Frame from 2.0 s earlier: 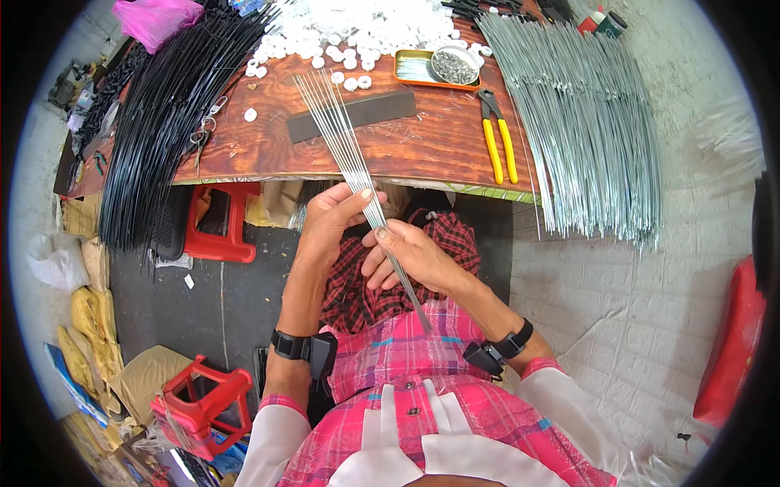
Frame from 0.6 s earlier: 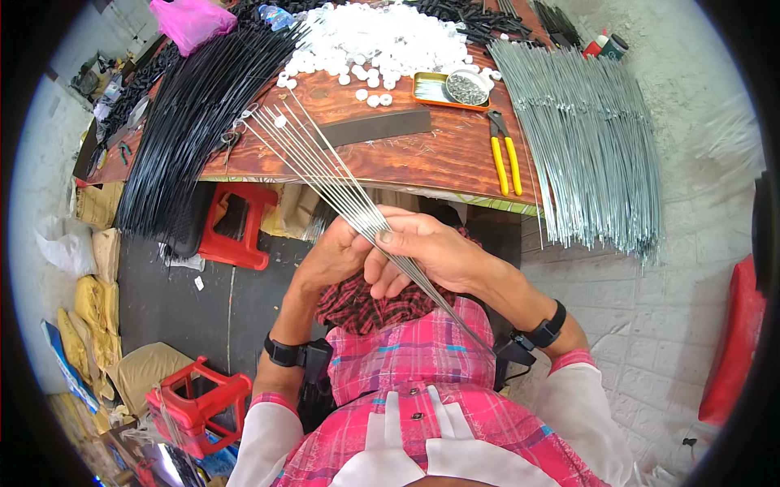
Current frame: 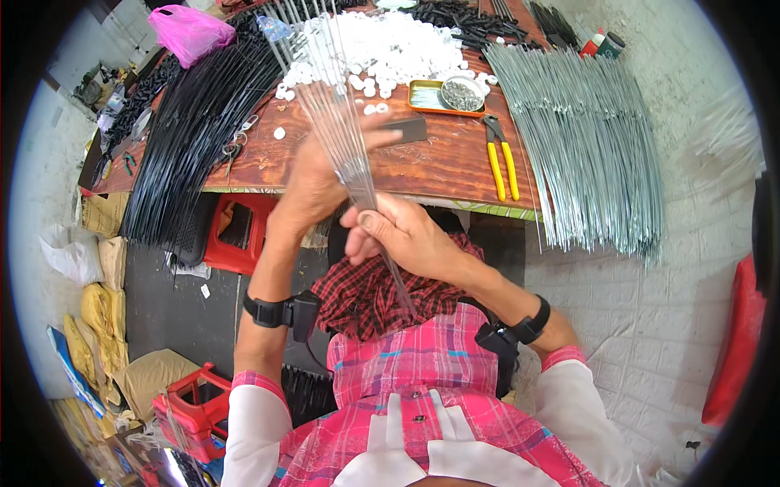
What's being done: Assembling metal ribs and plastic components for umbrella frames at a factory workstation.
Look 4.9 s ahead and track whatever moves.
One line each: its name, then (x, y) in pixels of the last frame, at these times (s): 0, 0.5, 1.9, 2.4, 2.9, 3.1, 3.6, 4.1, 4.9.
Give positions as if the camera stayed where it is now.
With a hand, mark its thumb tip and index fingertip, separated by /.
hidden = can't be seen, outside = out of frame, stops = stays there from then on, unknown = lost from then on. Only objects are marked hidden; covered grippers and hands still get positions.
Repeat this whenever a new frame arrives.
bundle of silver umbrella ribs: (355, 177) (360, 183) (375, 183) (371, 167) (367, 161) (363, 161) (362, 154) stops
left hand: (370, 166)/(396, 144) (377, 169)/(393, 151) (384, 207)/(401, 159) (384, 201)/(396, 167) (385, 209)/(395, 147) (375, 222)/(370, 134) (349, 174)/(352, 154) (349, 165)/(342, 155) (349, 160)/(346, 148)
right hand: (364, 214)/(350, 224) (379, 228)/(373, 232) (386, 223)/(383, 211) (372, 203)/(372, 173) (358, 194)/(357, 180) (361, 195)/(362, 180) (356, 186)/(370, 171) (360, 183)/(371, 171) (358, 181)/(364, 169)

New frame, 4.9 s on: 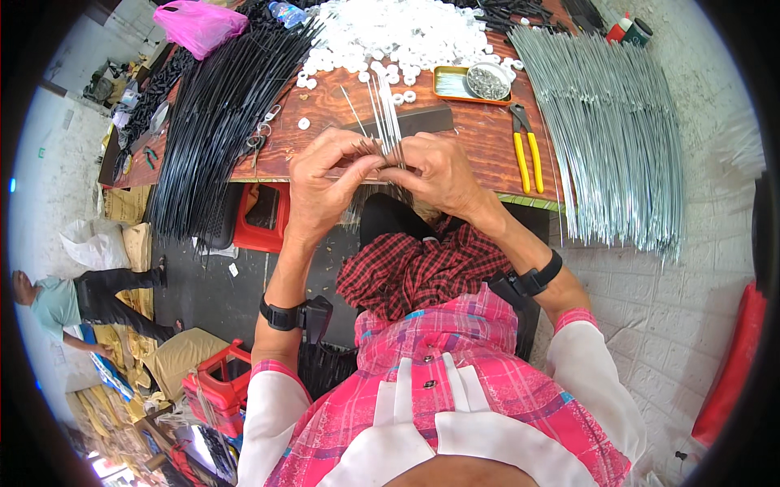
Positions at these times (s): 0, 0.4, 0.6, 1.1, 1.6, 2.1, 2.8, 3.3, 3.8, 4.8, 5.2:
left hand: (375, 159)/(371, 147) (373, 158)/(373, 146) (375, 160)/(376, 146) (379, 155)/(381, 142) (376, 159)/(374, 153) (390, 161)/(389, 155) (396, 153)/(393, 137) (393, 160)/(391, 144) (392, 155)/(393, 136) (395, 166)/(399, 145) (372, 156)/(375, 134)
right hand: (384, 177)/(390, 163) (386, 173)/(392, 163) (387, 174)/(389, 164) (386, 171)/(390, 159) (391, 177)/(405, 168) (401, 175)/(408, 167) (401, 172)/(399, 161) (403, 175)/(405, 167) (403, 175)/(404, 165) (413, 179)/(415, 174) (391, 174)/(403, 167)

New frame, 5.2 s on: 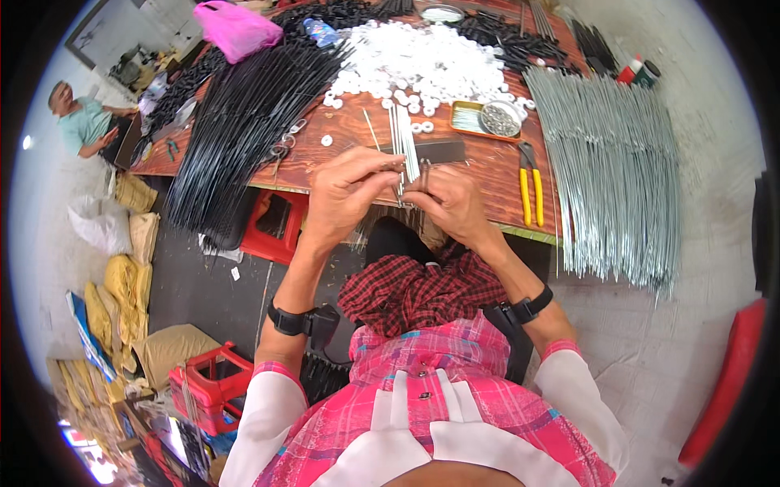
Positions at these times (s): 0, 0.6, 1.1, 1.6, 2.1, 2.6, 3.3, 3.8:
left hand: (392, 180)/(397, 160) (392, 179)/(398, 163) (395, 180)/(398, 162) (392, 178)/(397, 166) (397, 179)/(403, 165) (396, 181)/(402, 164) (403, 186)/(409, 176) (420, 192)/(425, 178)

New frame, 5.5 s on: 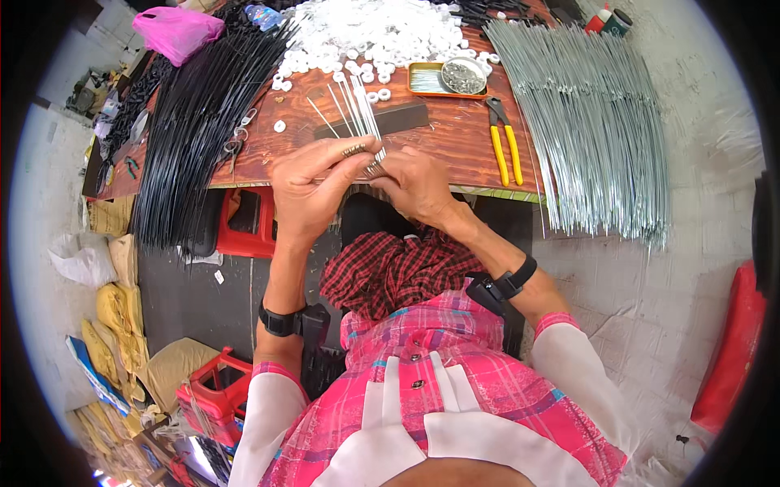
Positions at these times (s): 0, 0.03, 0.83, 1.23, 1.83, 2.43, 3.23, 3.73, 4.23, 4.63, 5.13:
short thin metal wire: hidden hidden hidden hidden hidden hidden (420, 51) (387, 135) (386, 136) (389, 139) (394, 139)
left hand: (359, 158)/(364, 136) (359, 159)/(364, 138) (376, 171)/(381, 156) (381, 174)/(386, 159) (374, 172)/(378, 157) (366, 173)/(373, 157) (369, 163)/(375, 146) (371, 151)/(373, 134) (373, 152)/(374, 136) (376, 154)/(376, 138) (381, 152)/(384, 139)
right hand: (374, 184)/(381, 175) (374, 183)/(381, 174) (379, 160)/(368, 156) (371, 164)/(365, 157) (392, 107)/(384, 101) (420, 81)/(420, 80) (415, 47)/(410, 48) (401, 135)/(391, 129) (395, 137)/(386, 130) (397, 138)/(392, 128) (402, 139)/(398, 129)

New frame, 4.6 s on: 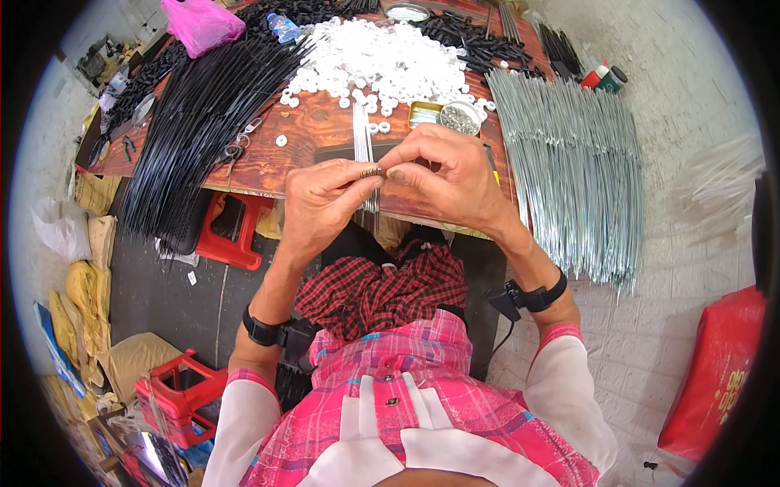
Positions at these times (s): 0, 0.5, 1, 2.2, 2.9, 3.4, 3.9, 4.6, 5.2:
short thin metal wire: (389, 170) (394, 171) (398, 171) (386, 174) (393, 172) (385, 182) (376, 205) (374, 198) (364, 216)
left hand: (374, 183)/(377, 168) (379, 181)/(383, 169) (383, 184)/(387, 173) (382, 186)/(394, 163) (386, 197)/(397, 184) (388, 231)/(392, 194) (377, 216)/(378, 193) (370, 207)/(365, 160) (371, 203)/(366, 156)
right hand: (397, 171)/(393, 161) (401, 172)/(399, 162) (403, 178)/(401, 166) (394, 179)/(394, 163) (419, 196)/(410, 164) (371, 209)/(369, 192) (361, 218)/(364, 202) (357, 218)/(355, 206) (358, 222)/(355, 210)

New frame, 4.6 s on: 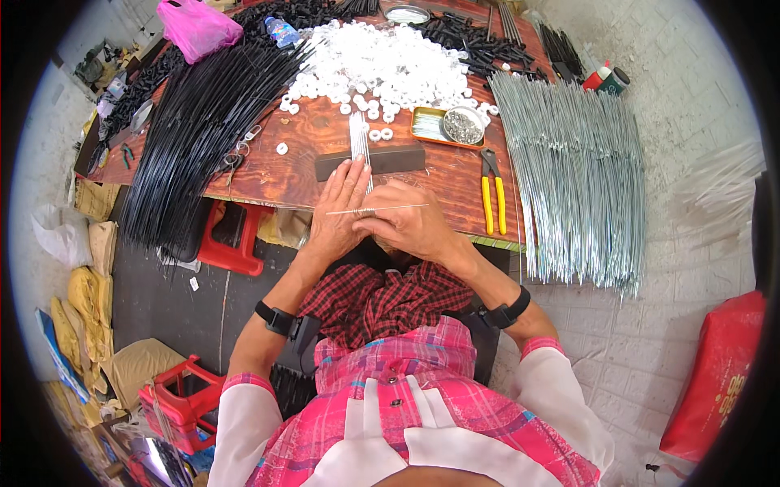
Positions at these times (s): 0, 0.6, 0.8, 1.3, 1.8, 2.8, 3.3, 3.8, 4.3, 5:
bundle of silver umbrella ribs: (364, 183) (363, 182) (364, 183) (367, 190) (366, 193) (368, 195) (368, 195) (367, 195) (366, 194) (372, 205)
short thin metal wire: (378, 208) (368, 226) (375, 218) (376, 241) (376, 242) (376, 239) (384, 234) (383, 233) (381, 232) (401, 275)
left hand: (374, 216)/(369, 169) (374, 212)/(369, 164) (377, 208)/(369, 161) (387, 224)/(372, 165) stops
right hand: (361, 230)/(359, 217) (362, 233)/(359, 221) (374, 231)/(368, 216) (380, 117)/(371, 112) (378, 116)/(366, 115) (366, 122)/(376, 118) (369, 117)/(377, 111) (366, 118)/(366, 120) (366, 117)/(362, 118) (368, 117)/(357, 117)

